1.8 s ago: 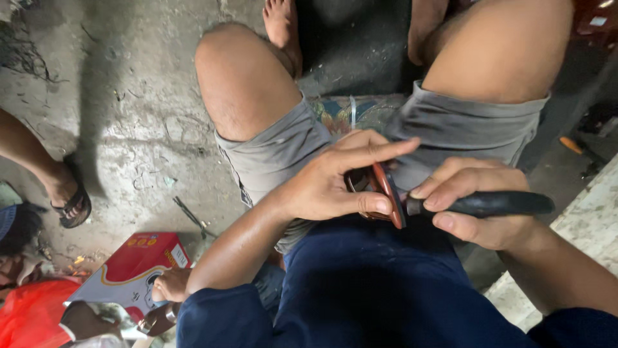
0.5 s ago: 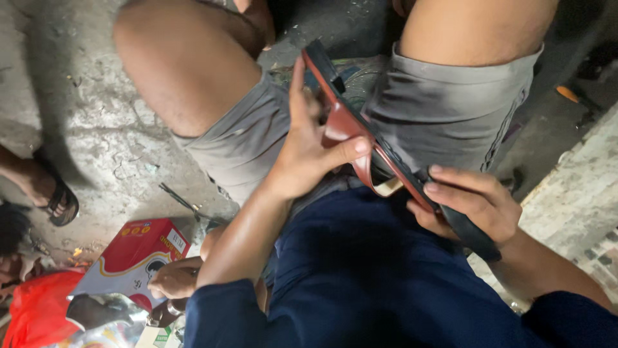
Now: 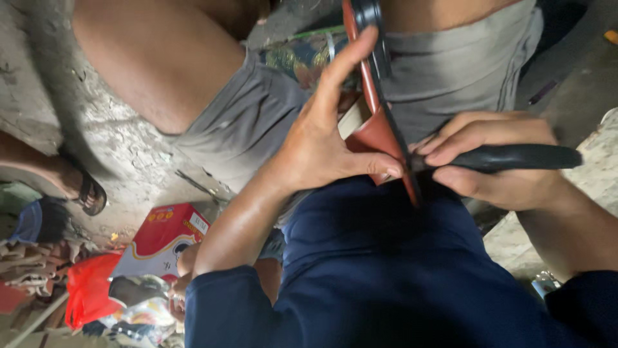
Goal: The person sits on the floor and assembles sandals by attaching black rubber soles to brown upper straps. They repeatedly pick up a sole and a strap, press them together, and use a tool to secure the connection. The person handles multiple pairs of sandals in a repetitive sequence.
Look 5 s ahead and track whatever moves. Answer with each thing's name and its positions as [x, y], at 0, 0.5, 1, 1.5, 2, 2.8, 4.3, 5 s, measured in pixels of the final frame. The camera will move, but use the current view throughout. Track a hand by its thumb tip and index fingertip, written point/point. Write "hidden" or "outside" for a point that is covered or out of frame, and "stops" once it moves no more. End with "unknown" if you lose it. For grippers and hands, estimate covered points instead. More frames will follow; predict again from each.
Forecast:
brown sandal with black sole: [379, 111] [426, 109] [518, 143] [305, 107] hidden outside outside hidden
black-handled hammer: [491, 159] [489, 146] [499, 126] [501, 142] [462, 138] [413, 132] [413, 132] [439, 137]
left hand: [397, 174]/[364, 46] [399, 165]/[330, 7] [394, 151]/[376, 42] [321, 96]/outside [327, 73]/outside outside outside [329, 203]/[319, 124]
right hand: [440, 171]/[439, 155] [432, 161]/[432, 143] [445, 158]/[438, 138] [478, 157]/[466, 112] [377, 198]/[435, 56] outside outside [443, 153]/[459, 130]

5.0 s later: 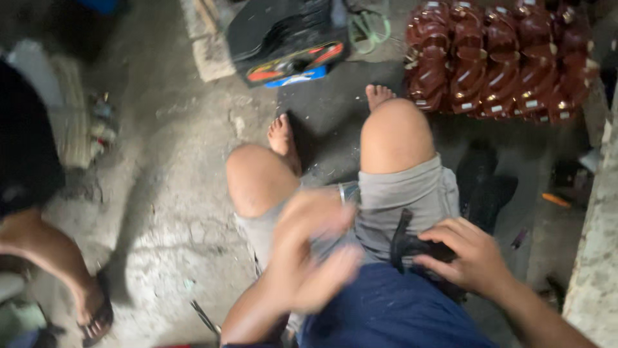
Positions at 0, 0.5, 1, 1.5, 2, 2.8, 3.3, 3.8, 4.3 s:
black rubber sole: [275, 24] [275, 24] [288, 1] [285, 21] outside outside outside outside [412, 156]
left hand: [344, 230]/[339, 197] [379, 269]/[380, 253] [270, 19]/outside [266, 47]/[240, 1] [233, 2]/outside [266, 22]/outside [242, 15]/outside [256, 21]/outside [384, 150]/[391, 146]
right hand: [425, 257]/[430, 238] [479, 251]/[489, 247] outside [304, 18]/outside outside outside outside outside outside

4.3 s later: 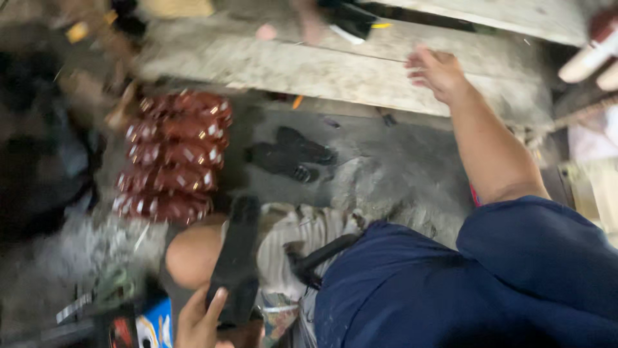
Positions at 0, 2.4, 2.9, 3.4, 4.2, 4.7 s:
black rubber sole: [238, 261] [218, 280] [218, 280] [236, 266] [268, 241] [235, 338]
brown strapped sandal upper: hidden [33, 329] [122, 323] [192, 300] [226, 335] outside
left hand: [225, 290]/[226, 277] [128, 311]/[102, 323] outside [145, 334]/[115, 335] outside/[190, 328] outside/[190, 335]
right hand: [418, 44]/[407, 56] [32, 312]/[24, 314] [117, 277]/[112, 277] [248, 249]/[244, 244] [262, 231]/[251, 227] [244, 286]/[229, 282]

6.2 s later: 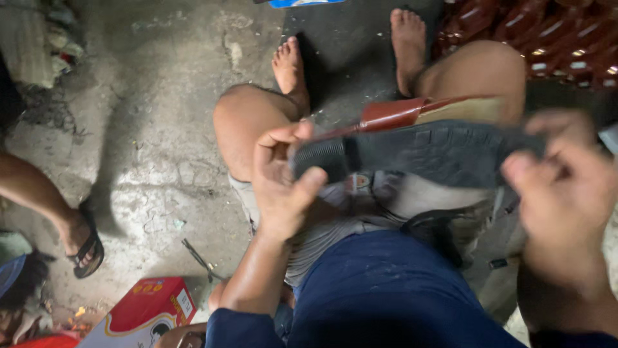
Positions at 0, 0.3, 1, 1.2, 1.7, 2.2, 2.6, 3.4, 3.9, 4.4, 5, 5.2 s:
black rubber sole: [420, 155] [456, 159] [423, 166] [416, 170] [414, 169] [423, 171] [426, 180] [396, 181] [382, 178] [397, 178] [406, 140] [407, 142]
brown strapped sandal upper: [406, 114] [424, 139] [412, 147] [407, 150] [422, 138] [421, 155] [409, 165] [404, 152] [407, 160] [384, 212] [405, 157] [402, 158]
left hand: [325, 175]/[299, 131] [393, 227]/[381, 156] [397, 181]/[397, 169] [398, 176]/[395, 143] [400, 166]/[402, 144] [409, 181]/[405, 158] [413, 192]/[409, 171] [377, 164]/[376, 155] [384, 133]/[377, 135] [307, 112]/[310, 86] [452, 166]/[459, 141] [451, 163]/[457, 148]
right hand: [502, 165]/[510, 163] [506, 124]/[515, 121] [453, 141]/[467, 123] [447, 144]/[450, 131] [441, 148]/[447, 131] [445, 171]/[449, 153] [445, 187]/[449, 166] [443, 159]/[445, 150] [416, 172]/[419, 155] [450, 195]/[451, 163] [452, 175]/[470, 143] [444, 166]/[458, 142]

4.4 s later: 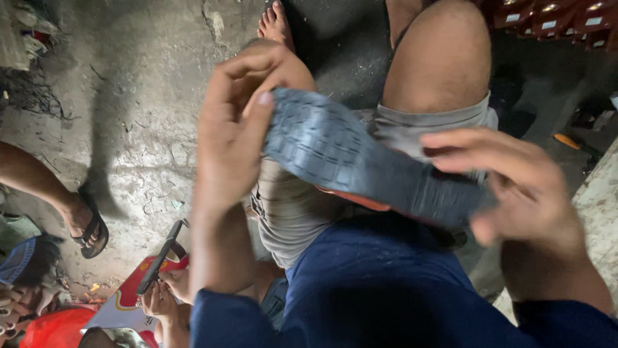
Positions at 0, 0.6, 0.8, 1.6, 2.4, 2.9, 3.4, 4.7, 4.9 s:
black rubber sole: [372, 164] [380, 123] [383, 125] [417, 131] [427, 127] [467, 192] [389, 144] hidden hidden
brown strapped sandal upper: [359, 200] [383, 140] [380, 141] [415, 141] [408, 145] [446, 246] [400, 165] [387, 69] [403, 79]
left hand: [274, 94]/[274, 66] [430, 150]/[438, 123] [431, 146]/[437, 130] [408, 147]/[407, 126] [406, 147]/[404, 127] [435, 254]/[443, 206] [351, 203]/[311, 169] [312, 150]/[312, 107] [354, 164]/[343, 131]
right hand: [431, 180]/[433, 146] [436, 158]/[455, 123] [427, 148]/[443, 121] [452, 160]/[453, 126] [474, 154]/[474, 118] [464, 265]/[473, 202] [388, 177]/[390, 143] [403, 158]/[397, 120] [404, 146]/[390, 110]

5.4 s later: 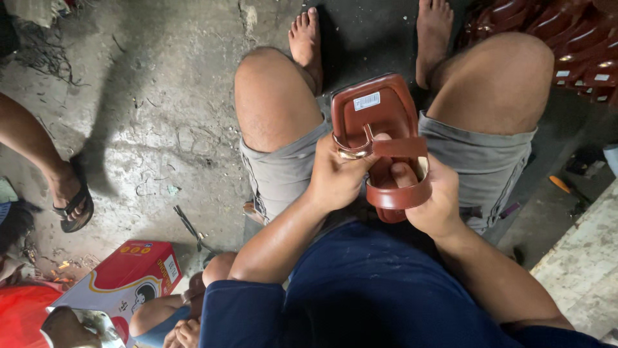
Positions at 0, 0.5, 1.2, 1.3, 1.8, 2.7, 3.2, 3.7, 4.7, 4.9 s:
black-handled hammer: hidden hidden [449, 237] [466, 244] [467, 238] [475, 228] [480, 221] [498, 221] [544, 216] [547, 206]
black rubber sole: [372, 79] [356, 113] [414, 179] [415, 173] [419, 175] [419, 175] [418, 177] [430, 181] [450, 193] [450, 191]
brown strapped sandal upper: [383, 147] [386, 172] [398, 174] [400, 169] [404, 172] [405, 172] [404, 177] [414, 182] [424, 193] [425, 195]
left hand: [382, 151]/[385, 129] [372, 129]/[384, 108] [408, 210]/[399, 108] [406, 213]/[398, 108] [404, 219]/[403, 111] [404, 214]/[404, 115] [406, 206]/[401, 107] [420, 204]/[423, 126] [438, 198]/[444, 160] [439, 194]/[443, 165]
right hand: [398, 170]/[393, 152] [400, 185]/[402, 173] [446, 242]/[441, 209] [466, 240]/[463, 205] [431, 231]/[434, 222] [437, 222]/[436, 210] [439, 214]/[441, 204] [450, 213]/[451, 201] [476, 208]/[485, 200] [485, 209]/[487, 197]

